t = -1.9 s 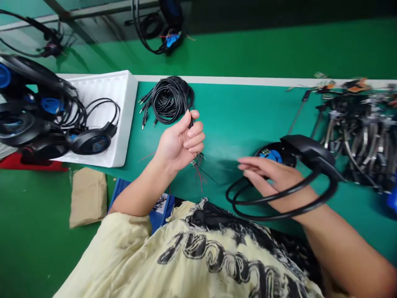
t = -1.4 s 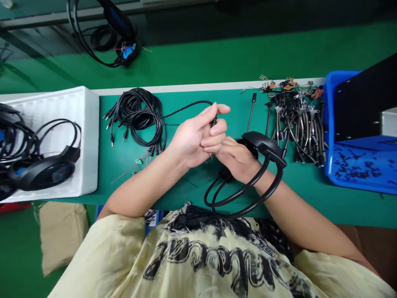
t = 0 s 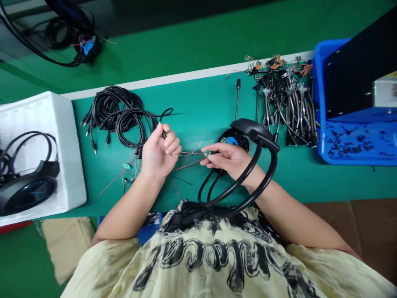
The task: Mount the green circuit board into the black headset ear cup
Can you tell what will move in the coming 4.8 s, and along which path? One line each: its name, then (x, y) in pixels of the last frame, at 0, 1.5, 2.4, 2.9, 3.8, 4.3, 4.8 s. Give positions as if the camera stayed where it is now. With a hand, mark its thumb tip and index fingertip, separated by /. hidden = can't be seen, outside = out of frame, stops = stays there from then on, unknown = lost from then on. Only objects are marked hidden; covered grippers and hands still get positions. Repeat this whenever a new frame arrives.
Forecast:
black headset with microphone: (247, 151) (234, 156) (225, 160) (223, 162) (224, 162) (223, 162) (217, 155)
black cable with green circuit board: (138, 129) (156, 123) (165, 124) (170, 122) (168, 122) (167, 123) (162, 118)
left hand: (161, 123)/(168, 131) (239, 164)/(242, 155) (242, 155)/(239, 148) (243, 155)/(241, 148) (241, 156)/(240, 147) (242, 155)/(240, 147) (238, 155)/(239, 149)
right hand: (207, 158)/(201, 151) (243, 156)/(251, 150) (250, 157)/(245, 144) stops

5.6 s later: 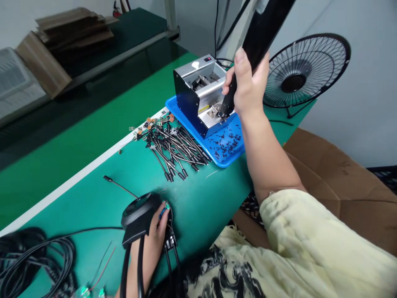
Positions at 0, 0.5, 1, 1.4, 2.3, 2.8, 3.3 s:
black headset with microphone: (143, 236) (155, 230) (154, 227) (153, 225) (144, 239) (146, 236) (148, 235)
black cable with green circuit board: (38, 267) (42, 285) (41, 288) (39, 290) (33, 290) (40, 282) (32, 291)
black electric screwdriver: (257, 43) (206, 105) (153, 169) (157, 167) (255, 38) (254, 67) (253, 70)
left hand: (163, 219)/(167, 203) (170, 213)/(167, 207) (169, 213)/(167, 208) (169, 213)/(168, 207) (166, 216)/(165, 206) (168, 215)/(166, 206) (170, 214)/(166, 203)

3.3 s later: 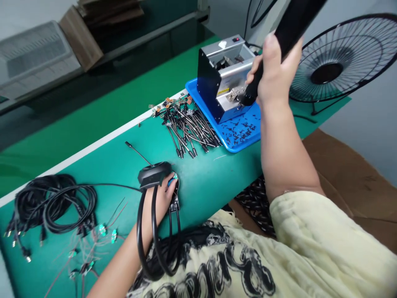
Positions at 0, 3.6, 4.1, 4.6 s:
black headset with microphone: (155, 195) (157, 196) (156, 194) (166, 190)
black cable with green circuit board: (69, 208) (78, 206) (74, 208) (73, 208)
black electric screwdriver: (284, 40) hidden (166, 120) (201, 117)

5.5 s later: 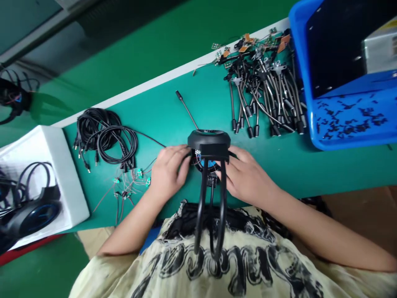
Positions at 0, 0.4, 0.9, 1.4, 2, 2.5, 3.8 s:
black headset with microphone: (211, 166) (220, 165) (214, 166) (201, 156) (193, 159) (193, 157) (197, 151)
black cable with green circuit board: (118, 144) (116, 147) (131, 147) (141, 142) (155, 136) stops
left hand: (191, 162)/(193, 152) (182, 171)/(186, 164) (200, 166)/(204, 160) (212, 162)/(210, 130) (214, 163)/(208, 130) (213, 164)/(210, 129) (211, 159)/(207, 127)
right hand: (219, 172)/(211, 157) (217, 171)/(210, 160) (213, 170)/(211, 166) (211, 135)/(217, 135) (211, 130)/(222, 130) (214, 131)/(220, 133) (222, 140)/(215, 136)

